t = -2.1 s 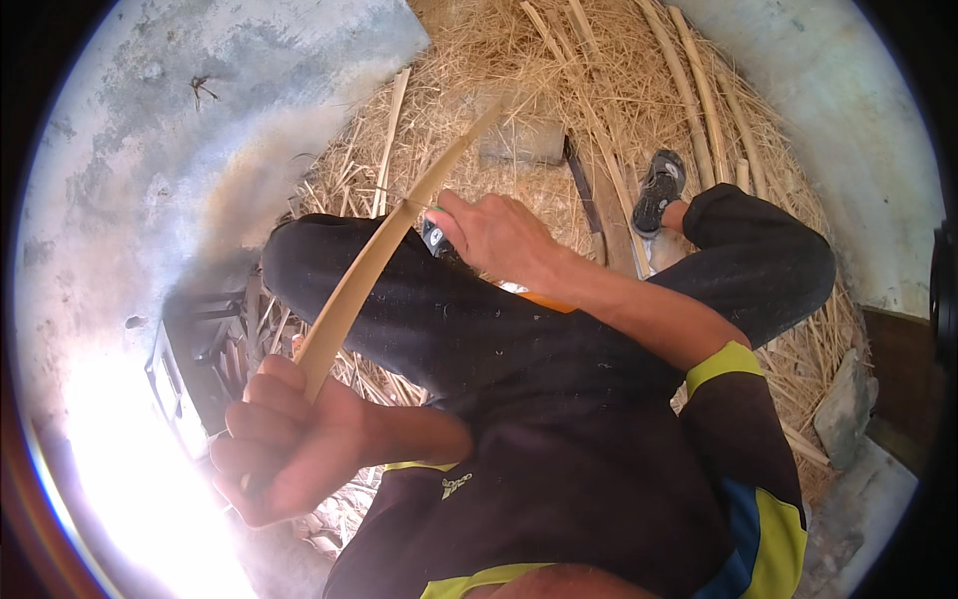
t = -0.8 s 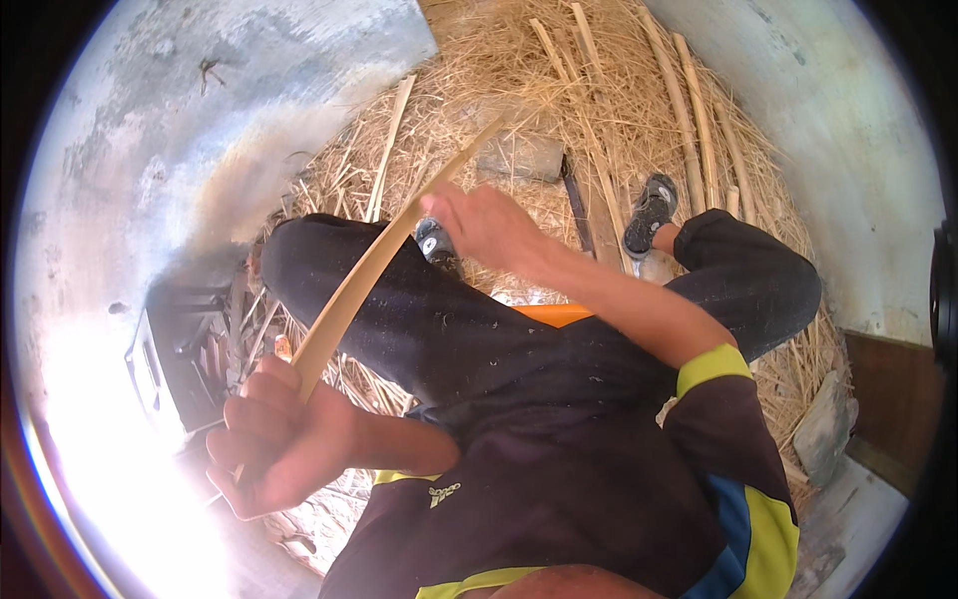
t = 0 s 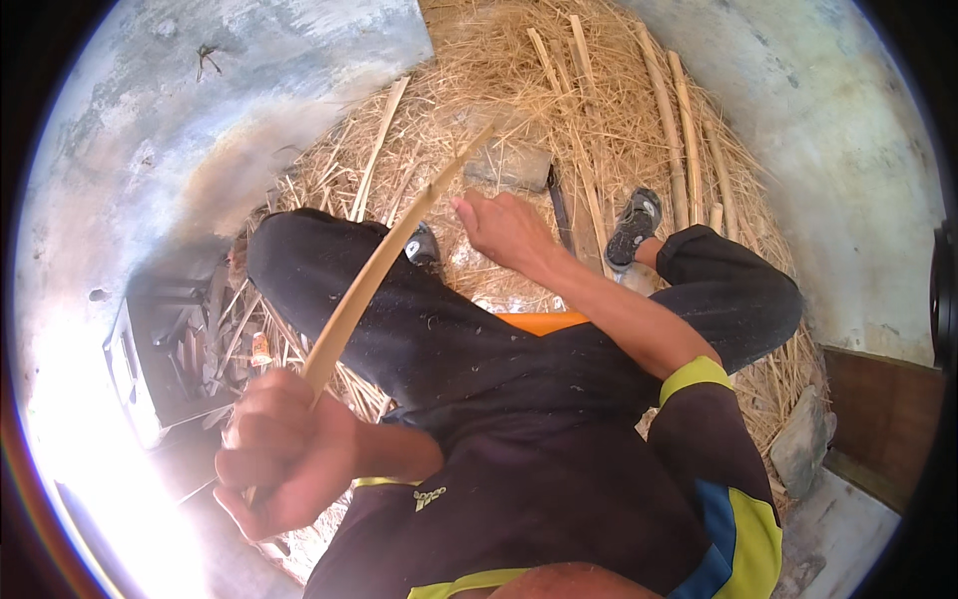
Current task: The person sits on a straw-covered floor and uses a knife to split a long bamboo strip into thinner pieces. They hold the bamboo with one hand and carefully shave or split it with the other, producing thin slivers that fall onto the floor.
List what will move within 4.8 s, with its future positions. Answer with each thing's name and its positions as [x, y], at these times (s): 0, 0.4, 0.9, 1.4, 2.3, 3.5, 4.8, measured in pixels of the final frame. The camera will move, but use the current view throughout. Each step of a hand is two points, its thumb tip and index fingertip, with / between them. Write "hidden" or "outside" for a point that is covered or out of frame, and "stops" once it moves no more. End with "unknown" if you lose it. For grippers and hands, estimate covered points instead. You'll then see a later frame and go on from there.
long flat bamboo strip: [397, 240] [399, 233] [403, 222] [396, 222] [360, 272] [375, 259] [380, 250]
small green-handled knife: hidden [429, 209] [471, 165] [531, 179] [408, 255] [438, 211] [447, 197]
left hand: [222, 499]/[284, 479] [221, 497]/[283, 477] [223, 493]/[281, 480] [200, 477]/[266, 465] [197, 476]/[266, 462] [210, 493]/[272, 465] [209, 501]/[278, 469]
right hand: [458, 200]/[474, 213] [445, 214]/[461, 220] [479, 171]/[497, 170] [537, 180]/[537, 182] [411, 279]/[430, 265] [439, 220]/[454, 210] [445, 207]/[456, 202]

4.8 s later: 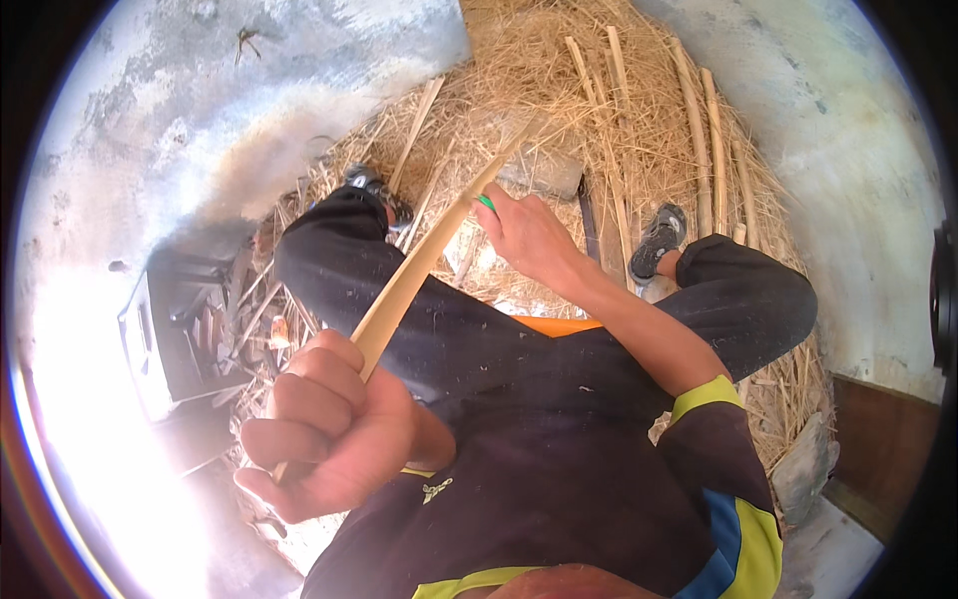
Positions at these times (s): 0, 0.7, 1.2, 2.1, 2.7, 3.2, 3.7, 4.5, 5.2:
long flat bamboo strip: [431, 247] [430, 247] [438, 240] [447, 232] [451, 219] [452, 230] [436, 233] [434, 243] [452, 279]
small green-handled knife: [484, 199] [493, 217] [462, 258] [470, 240] [483, 217] [454, 219] [482, 214] [468, 235] [459, 250]
left hand: [240, 479]/[311, 451] [257, 487]/[319, 462] [251, 483]/[313, 461] [251, 476]/[311, 455] [228, 447]/[294, 439] [231, 440]/[297, 440] [230, 461]/[292, 450] [230, 459]/[288, 436] [288, 491]/[317, 451]
right hand: [482, 209]/[492, 205] [490, 224]/[503, 221] [470, 262]/[481, 250] [476, 242]/[484, 239] [482, 226]/[492, 225] [468, 225]/[477, 225] [486, 219]/[495, 224] [477, 232]/[488, 219] [470, 261]/[484, 247]

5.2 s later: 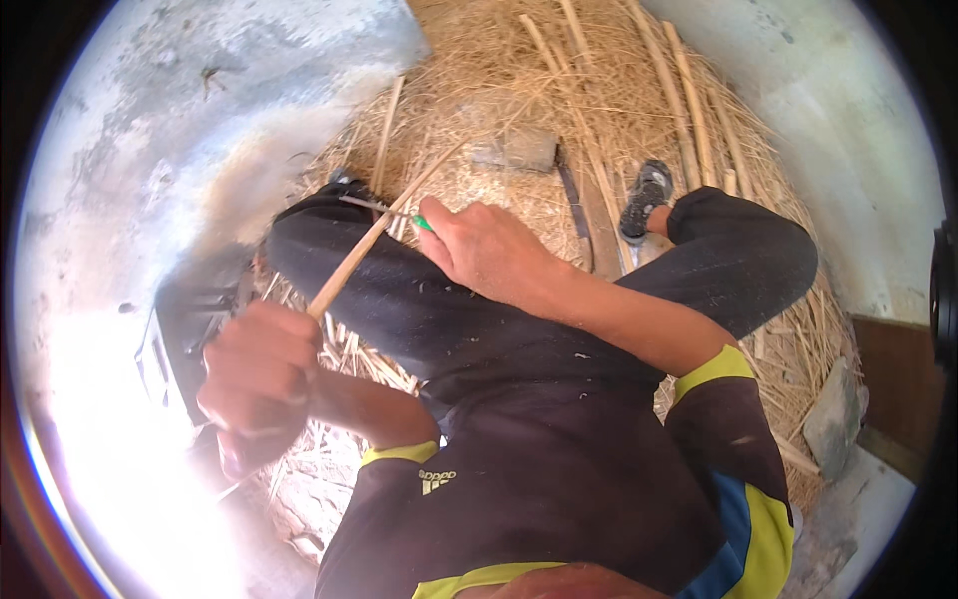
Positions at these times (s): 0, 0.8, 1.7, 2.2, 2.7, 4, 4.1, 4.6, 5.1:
long flat bamboo strip: [376, 231] [397, 200] [382, 208] [383, 200] [370, 206] [377, 189] [380, 185] [358, 188] [352, 199]
small green-handled knife: [416, 220] [442, 194] [433, 195] [445, 183] [435, 185] [457, 176] [470, 173] [432, 195] [389, 214]
left hand: [234, 434]/[273, 408] [211, 418]/[263, 403] [195, 408]/[256, 406] [193, 401]/[252, 402] [194, 387]/[243, 406] [206, 375]/[251, 377] [213, 365]/[259, 374] [177, 360]/[231, 362] [209, 372]/[241, 373]
right hand: [427, 229]/[441, 214] [441, 206]/[455, 203] [435, 207]/[448, 198] [441, 201]/[450, 194] [435, 197]/[447, 197] [458, 185]/[471, 180] [464, 184]/[477, 179] [432, 215]/[446, 204] [410, 222]/[420, 202]

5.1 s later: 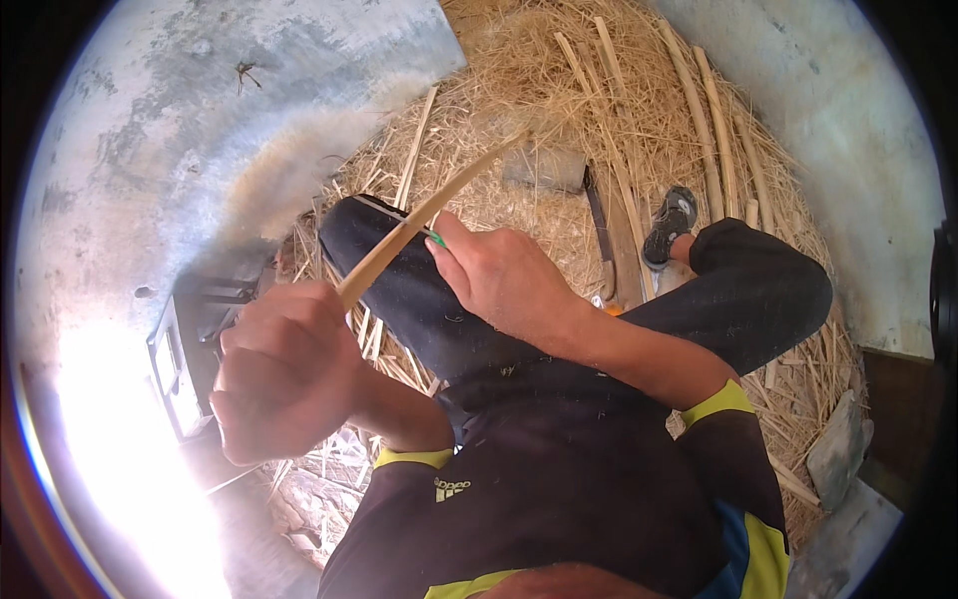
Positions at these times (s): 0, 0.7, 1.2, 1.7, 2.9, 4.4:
long flat bamboo strip: [409, 228] [389, 242] [398, 221] [411, 203] [407, 204] [425, 228]
small green-handled knife: [430, 235] [458, 219] [479, 208] [493, 199] [495, 177] [483, 241]
left hand: [255, 389]/[284, 389] [234, 404]/[278, 395] [228, 390]/[282, 386] [204, 387]/[266, 385] [193, 370]/[249, 378] [284, 450]/[314, 417]
right hand: [451, 244]/[460, 225] [513, 225]/[523, 218] [477, 222]/[493, 215] [485, 214]/[497, 212] [506, 189]/[507, 182] [483, 244]/[500, 240]

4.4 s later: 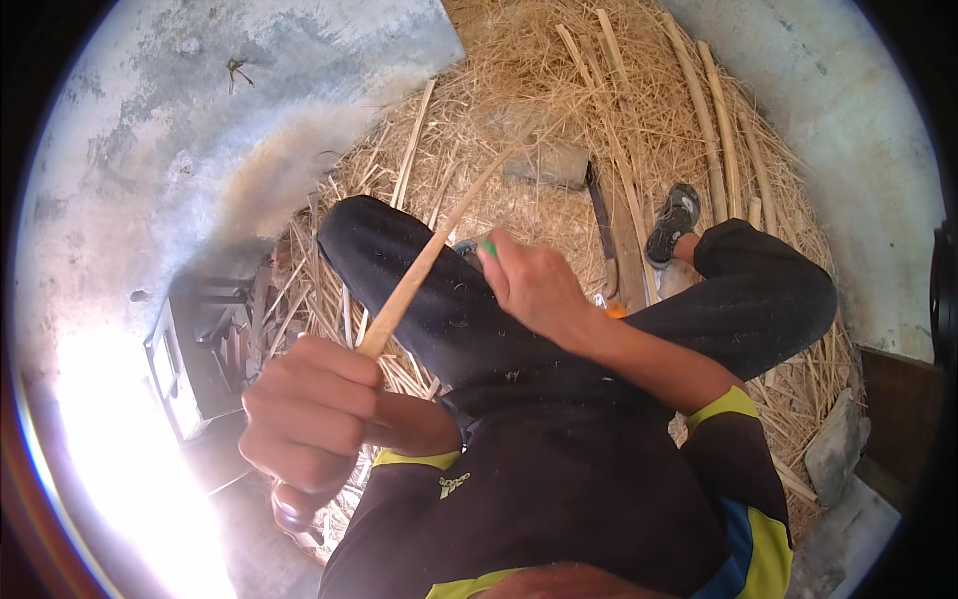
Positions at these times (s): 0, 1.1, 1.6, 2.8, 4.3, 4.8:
long flat bamboo strip: [431, 252] [391, 258] [408, 244] [376, 188] [362, 150] [330, 88]
small green-handled knife: [485, 246] [457, 219] [513, 180] [570, 278] stops
machete with wooden handle: [602, 220] [602, 220] [602, 220] [602, 220] [596, 207] [676, 18]
left hand: [297, 495]/[322, 452] [226, 431]/[266, 414] [250, 436]/[287, 429] [142, 322]/[189, 337] [129, 270]/[161, 301] [85, 121]/[135, 134]
right hand: [487, 253]/[503, 248] [472, 225]/[487, 221] [516, 184]/[527, 184] [615, 242]/[618, 242] [602, 250]/[607, 252] [685, 139]/[686, 150]

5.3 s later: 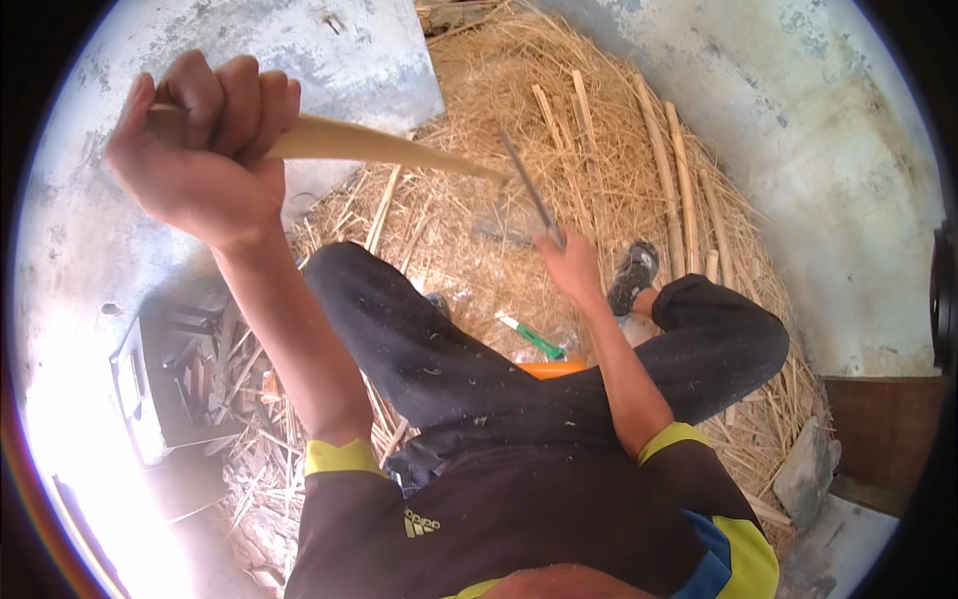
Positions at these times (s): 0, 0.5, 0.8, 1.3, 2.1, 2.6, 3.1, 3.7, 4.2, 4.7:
long flat bamboo strip: [374, 145] [391, 134] [389, 143] [405, 144] [402, 148] [418, 141] [422, 139] [391, 154] [390, 197] [385, 285]
small green-handled knife: [530, 335] [530, 335] [530, 335] [530, 335] [530, 335] [530, 335] [530, 335] [519, 334] [524, 209] [404, 321]
machete with wooden handle: [531, 190] [517, 189] [537, 176] [578, 151] [537, 185] [563, 214] [580, 234] [553, 209] stops
left hand: [136, 100]/[182, 144] [160, 49]/[186, 99] [153, 60]/[180, 110] [156, 91]/[164, 144] [167, 101]/[167, 152] [182, 73]/[181, 120] [169, 67]/[184, 108] [131, 139]/[156, 166] [153, 284]/[204, 320] [213, 419]/[287, 416]
right hand: [537, 234]/[548, 245] [523, 207]/[533, 244] [515, 213]/[522, 238] [533, 208]/[522, 248] [494, 206]/[508, 251] [536, 215]/[541, 247] [539, 266]/[548, 280] [533, 344]/[536, 342] [526, 244]/[529, 235] [426, 349]/[449, 334]

